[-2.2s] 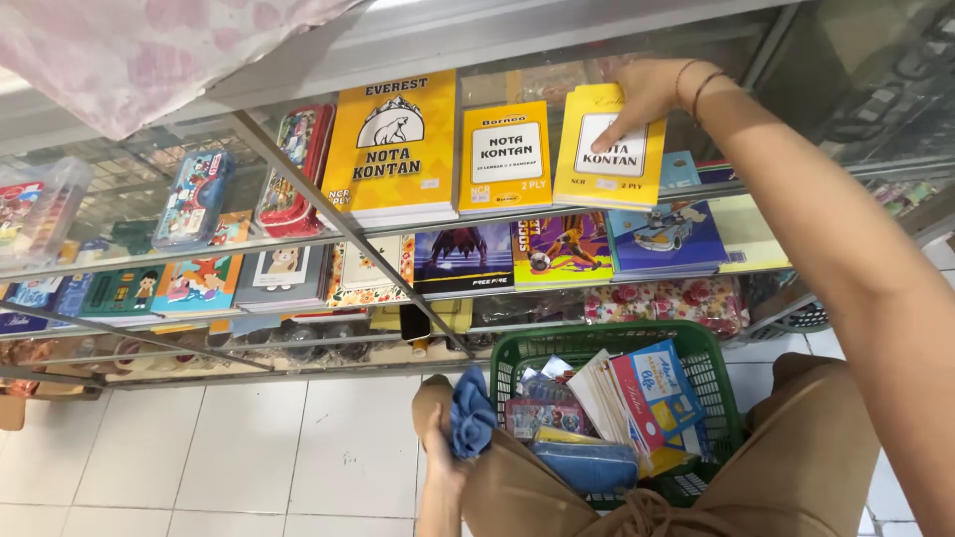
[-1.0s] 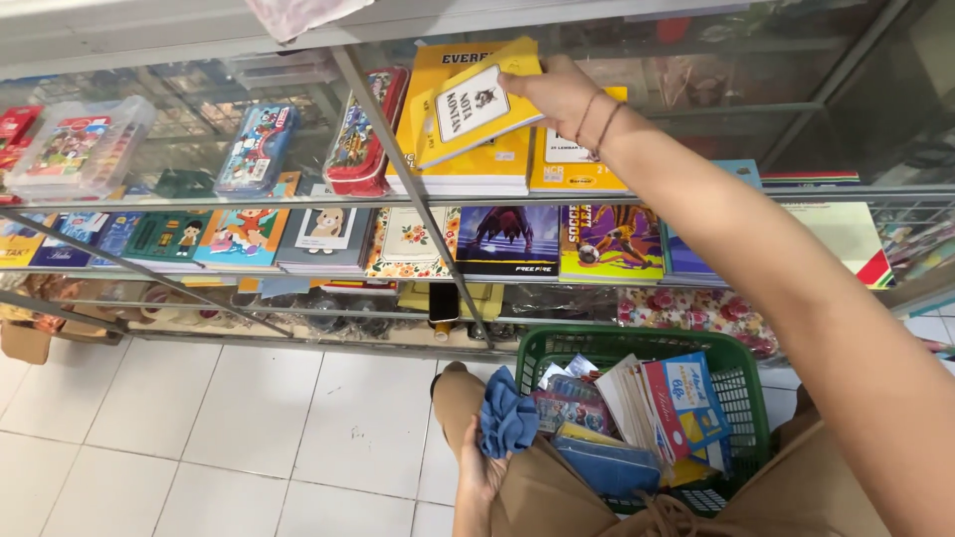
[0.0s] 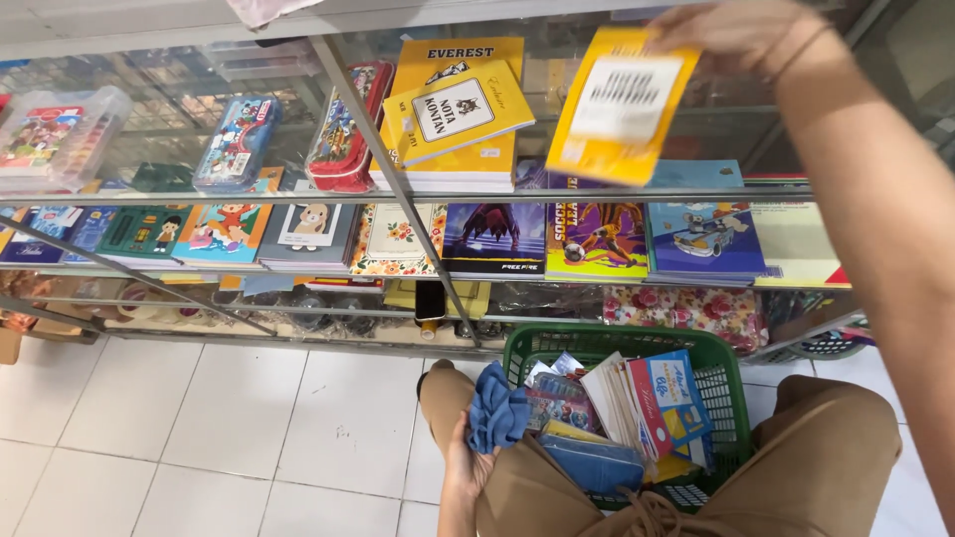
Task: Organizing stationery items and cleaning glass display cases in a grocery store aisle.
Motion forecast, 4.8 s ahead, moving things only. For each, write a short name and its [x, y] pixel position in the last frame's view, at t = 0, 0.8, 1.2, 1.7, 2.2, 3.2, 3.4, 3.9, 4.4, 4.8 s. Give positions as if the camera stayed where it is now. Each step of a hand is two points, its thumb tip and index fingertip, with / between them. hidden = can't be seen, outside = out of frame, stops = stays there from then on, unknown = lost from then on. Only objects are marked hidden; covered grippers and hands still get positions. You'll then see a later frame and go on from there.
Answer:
yellow Borneo Nota Kontan receipt book: [622, 104] [482, 111] stops
blue cleaning cloth: [497, 407] [490, 352] [598, 192] [677, 161] [606, 143] [804, 121] [831, 127] [885, 140] outside outside
left hand: [461, 413]/[480, 399] [492, 366]/[475, 341] [622, 247]/[605, 194] [693, 216]/[711, 176] [618, 171]/[607, 143] [789, 122]/[817, 92] [832, 86]/[846, 57] [870, 139]/[873, 125] outside outside
right hand: [650, 46]/[640, 41] [552, 109]/[562, 90] [823, 257]/[816, 231] [931, 250]/[947, 223] [927, 180]/[946, 146] [810, 128]/[824, 106] [818, 93]/[821, 68] outside outside outside

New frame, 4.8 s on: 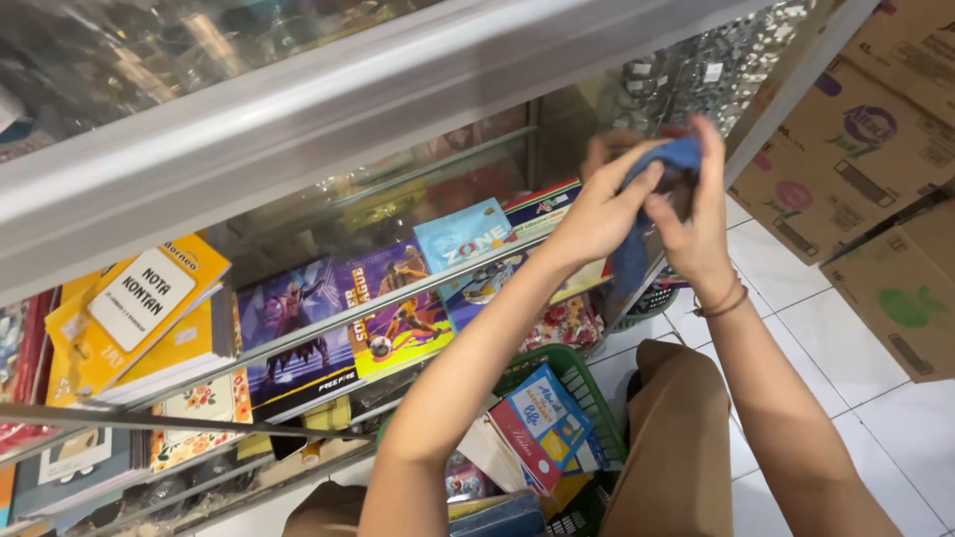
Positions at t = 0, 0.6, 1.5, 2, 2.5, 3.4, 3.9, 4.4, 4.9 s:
blue cleaning cloth: [661, 172] [550, 171] [506, 203] [424, 180] [399, 173] [572, 185] [605, 198] [352, 303] [286, 497]
left hand: [653, 173]/[662, 144] [539, 215]/[550, 156] [458, 240]/[444, 226] [385, 228]/[361, 196] [345, 195]/[346, 184] [542, 247]/[543, 202] [572, 248]/[587, 199] [309, 381]/[300, 342] [269, 493]/[219, 479]
right hand: [644, 189]/[678, 123] [546, 247]/[554, 187] [486, 281]/[484, 219] [411, 228]/[381, 193] [379, 188]/[383, 178] [603, 246]/[570, 226] [601, 263]/[584, 236] [365, 363]/[333, 350] [391, 419]/[347, 418]

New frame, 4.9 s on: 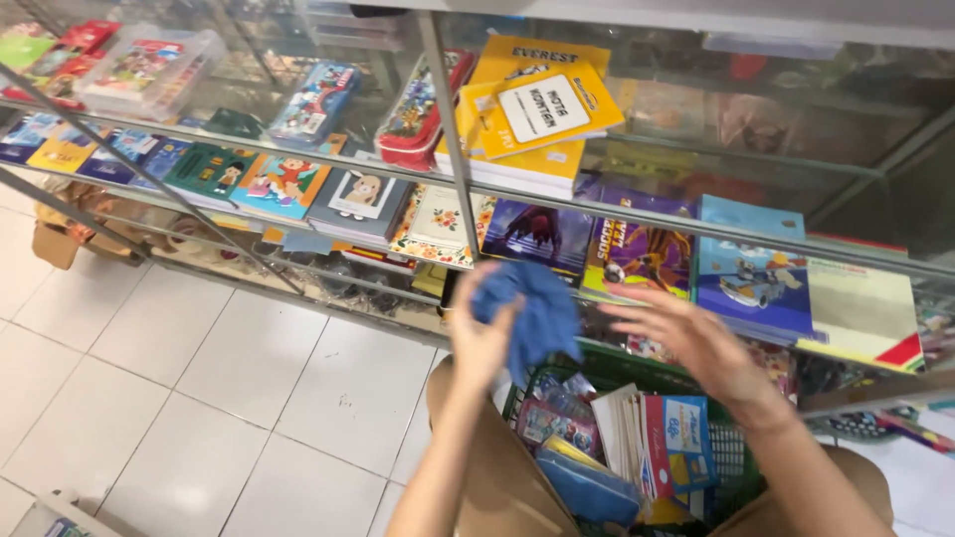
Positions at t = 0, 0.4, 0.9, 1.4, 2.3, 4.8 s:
blue cleaning cloth: [528, 313] [398, 19] [428, 153] [436, 105] [481, 308] hidden
left hand: [518, 302]/[498, 267] [447, 69]/outside [442, 188]/[461, 148] [443, 177]/[457, 121] [484, 336]/[488, 299] unknown
right hand: [683, 306]/[620, 288] [648, 392]/[613, 373] [645, 428]/[616, 407] [648, 455]/[621, 435] [649, 463]/[626, 442] unknown

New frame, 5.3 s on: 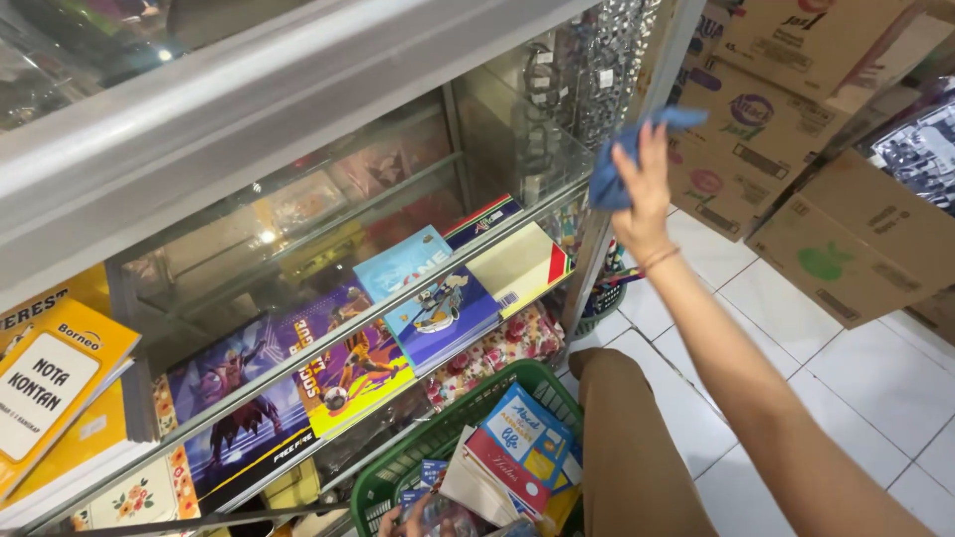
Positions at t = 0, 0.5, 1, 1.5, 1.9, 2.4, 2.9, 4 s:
blue cleaning cloth: [634, 157] [582, 295] [721, 4] [308, 153] outside [545, 64] outside [789, 116]
right hand: [614, 183]/[611, 146] [582, 324]/[568, 285] outside/[705, 25] [249, 230]/[345, 134] outside [536, 105]/[509, 66] outside [819, 72]/[800, 65]

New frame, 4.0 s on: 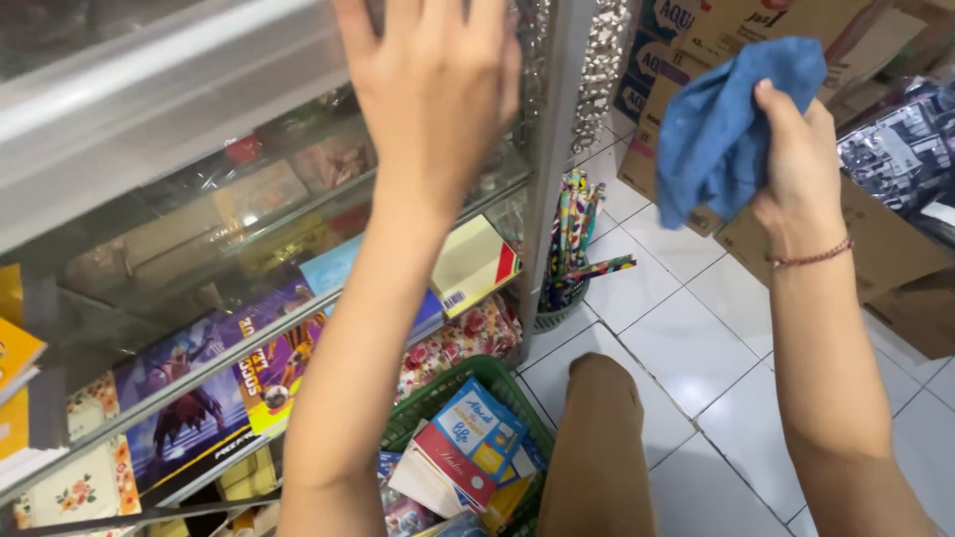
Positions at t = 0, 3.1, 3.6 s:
blue cleaning cloth: [731, 127] outside outside
left hand: [487, 31]/outside outside outside
right hand: [764, 81]/[746, 70] outside [572, 19]/outside

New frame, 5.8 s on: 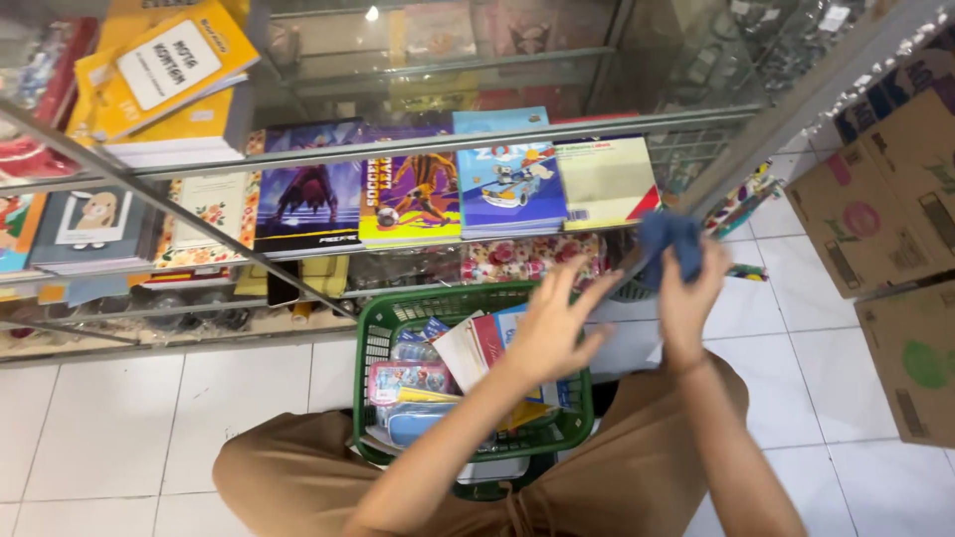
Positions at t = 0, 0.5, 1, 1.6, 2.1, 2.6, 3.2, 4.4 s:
blue cleaning cloth: [670, 246] [359, 154] [591, 150] [445, 96] outside outside stops
red checked cloth: hidden hidden hidden hidden hidden outside [523, 152] [480, 115]
left hand: [606, 329]/[613, 277] [365, 188]/[343, 139] [581, 187]/[614, 156] [358, 180]/[374, 112] unknown
right hand: [669, 254]/[686, 235] [611, 376]/[584, 341] [624, 398]/[605, 370] [852, 211]/[869, 95] unknown

